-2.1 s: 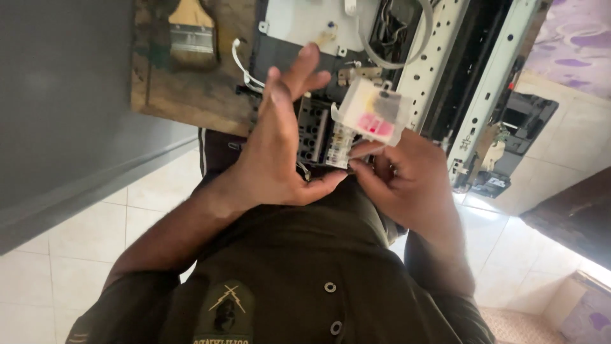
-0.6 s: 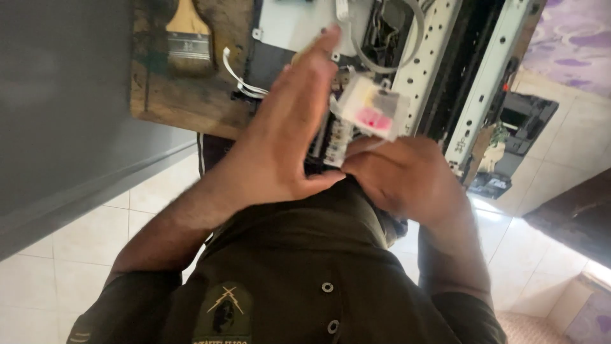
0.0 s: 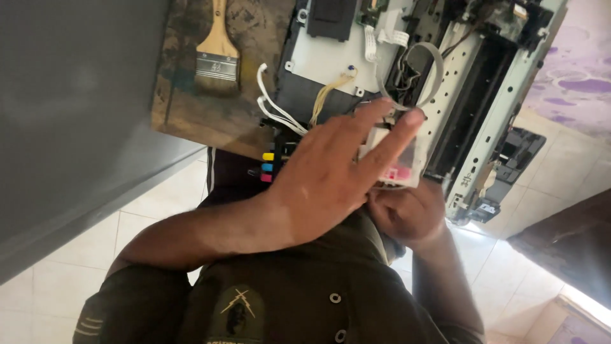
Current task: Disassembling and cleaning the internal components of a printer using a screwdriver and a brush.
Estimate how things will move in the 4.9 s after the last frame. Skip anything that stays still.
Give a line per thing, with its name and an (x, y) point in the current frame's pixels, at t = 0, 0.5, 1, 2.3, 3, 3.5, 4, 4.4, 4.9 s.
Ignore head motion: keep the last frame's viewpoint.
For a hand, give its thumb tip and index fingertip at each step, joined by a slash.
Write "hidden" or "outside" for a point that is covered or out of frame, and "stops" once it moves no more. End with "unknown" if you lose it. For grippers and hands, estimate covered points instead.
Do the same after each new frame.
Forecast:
black ink cartridge holder with colored tabs and green circuit board: (284, 164) (345, 173) (339, 156) (356, 183) (299, 191) (291, 188) (356, 196) (345, 214) (359, 164)
translucent ink damper with tubes and white connector: (393, 161) (393, 161) (393, 161) (393, 161) (393, 161) (393, 161) (393, 161) (408, 159) (463, 155)
left hand: (369, 174)/(411, 122) (368, 211)/(389, 75) (372, 203)/(359, 41) (395, 214)/(402, 96) (408, 183)/(454, 191) (381, 170)/(426, 159) (389, 218)/(397, 85) (405, 212)/(403, 61) (328, 195)/(285, 125)
right hand: (378, 185)/(384, 200) (354, 199)/(374, 200) (372, 171)/(382, 193) (424, 67)/(413, 82) (346, 96)/(341, 100) (388, 100)/(376, 75) (385, 240)/(395, 185) (349, 215)/(361, 147) (381, 197)/(398, 135)

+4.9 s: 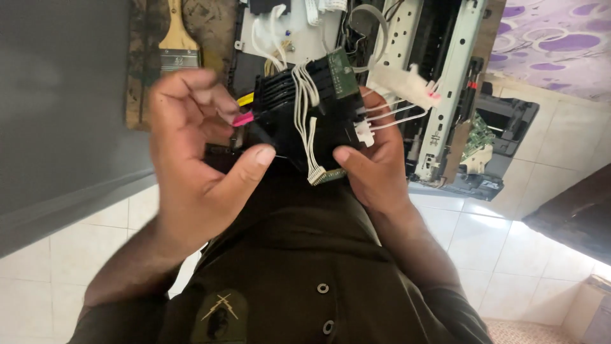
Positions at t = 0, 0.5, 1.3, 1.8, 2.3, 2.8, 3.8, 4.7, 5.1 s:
black ink cartridge holder with colored tabs and green circuit board: (304, 117) (299, 103) (261, 79) (83, 72) (120, 59) (160, 51) (173, 52) (177, 37) (210, 23)
translucent ink damper with tubes and white connector: (401, 92) (400, 109) (402, 102) (315, 141) (297, 133) (299, 142) stops
black and red multi-bit screwdriver: (472, 91) (472, 91) (472, 91) (472, 91) (472, 91) (472, 91) (472, 91) (485, 87) (581, 119)
left hand: (268, 142)/(215, 77) (292, 141)/(288, 117) (251, 118)/(246, 94) (64, 112)/(25, 74) (126, 89)/(121, 72) (149, 91)/(130, 60) (197, 83)/(160, 35) (202, 82)/outside (227, 73)/outside
right hand: (335, 150)/(350, 93) (321, 151)/(362, 91) (354, 138)/(353, 89) (324, 186)/(300, 150) (330, 212)/(326, 134) (346, 215)/(336, 155) (495, 113)/(525, 91) (483, 103)/(476, 93) (604, 126)/(573, 83)

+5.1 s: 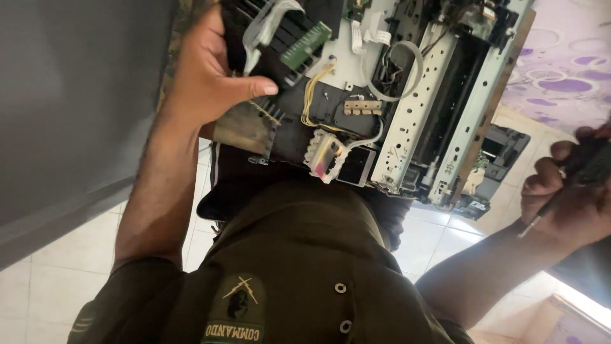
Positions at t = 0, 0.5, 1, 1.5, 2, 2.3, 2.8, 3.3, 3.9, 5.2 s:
black ink cartridge holder with colored tabs and green circuit board: (275, 40) (280, 34) (281, 22) (287, 31) (297, 33) (290, 28) (279, 23) (279, 16) (285, 21) (290, 22)
black and red multi-bit screwdriver: (587, 164) (593, 86) (558, 36) outside outside outside (322, 62) (325, 49) outside (395, 7)
left hand: (282, 87)/(264, 14) (256, 68)/(253, 42) (304, 67)/outside (324, 89)/outside (314, 104)/outside (303, 90)/outside (289, 79)/outside (288, 62)/outside (314, 65)/outside (319, 63)/outside
right hand: (607, 174)/(584, 132) (583, 116)/(610, 54) (507, 57)/(573, 1) outside outside outside (307, 87)/(290, 3) (302, 76)/(292, 21) (396, 20)/outside (371, 69)/(322, 1)

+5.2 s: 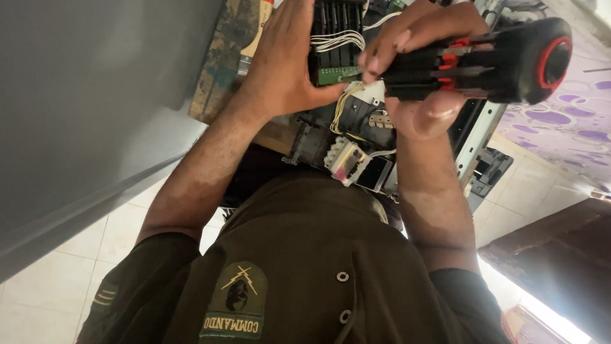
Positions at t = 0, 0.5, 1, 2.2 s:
black and red multi-bit screwdriver: (473, 65) (475, 43) (461, 34) (467, 60)
right hand: (449, 108)/(406, 46) (422, 68)/(461, 5) (429, 52)/(428, 10) (450, 99)/(441, 46)

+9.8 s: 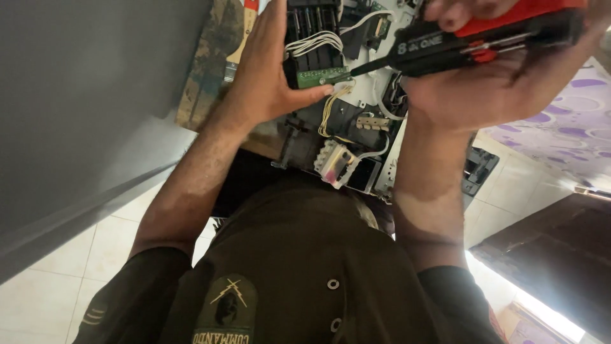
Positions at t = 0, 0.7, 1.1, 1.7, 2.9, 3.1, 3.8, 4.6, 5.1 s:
black ink cartridge holder with colored tabs and green circuit board: (315, 44) (314, 37) (302, 37) (337, 82) (365, 108) (364, 108) (362, 110) (356, 104) (362, 105)
black and red multi-bit screwdriver: (482, 40) (552, 144) (481, 137) (483, 133) stops
left hand: (337, 88)/outside (334, 80)/outside (328, 80)/outside (355, 136)/(289, 17) (376, 166)/(330, 46) (378, 168)/(334, 45) (378, 159)/(343, 45) (373, 161)/(334, 30) (369, 171)/(327, 41)
right hand: (594, 33)/(492, 20) (598, 123)/(558, 113) (486, 108)/(481, 112) (494, 117)/(505, 107) (372, 147)/(376, 141) (371, 150)/(373, 152) (369, 149)/(375, 164) (364, 149)/(371, 152) (364, 149)/(377, 143)

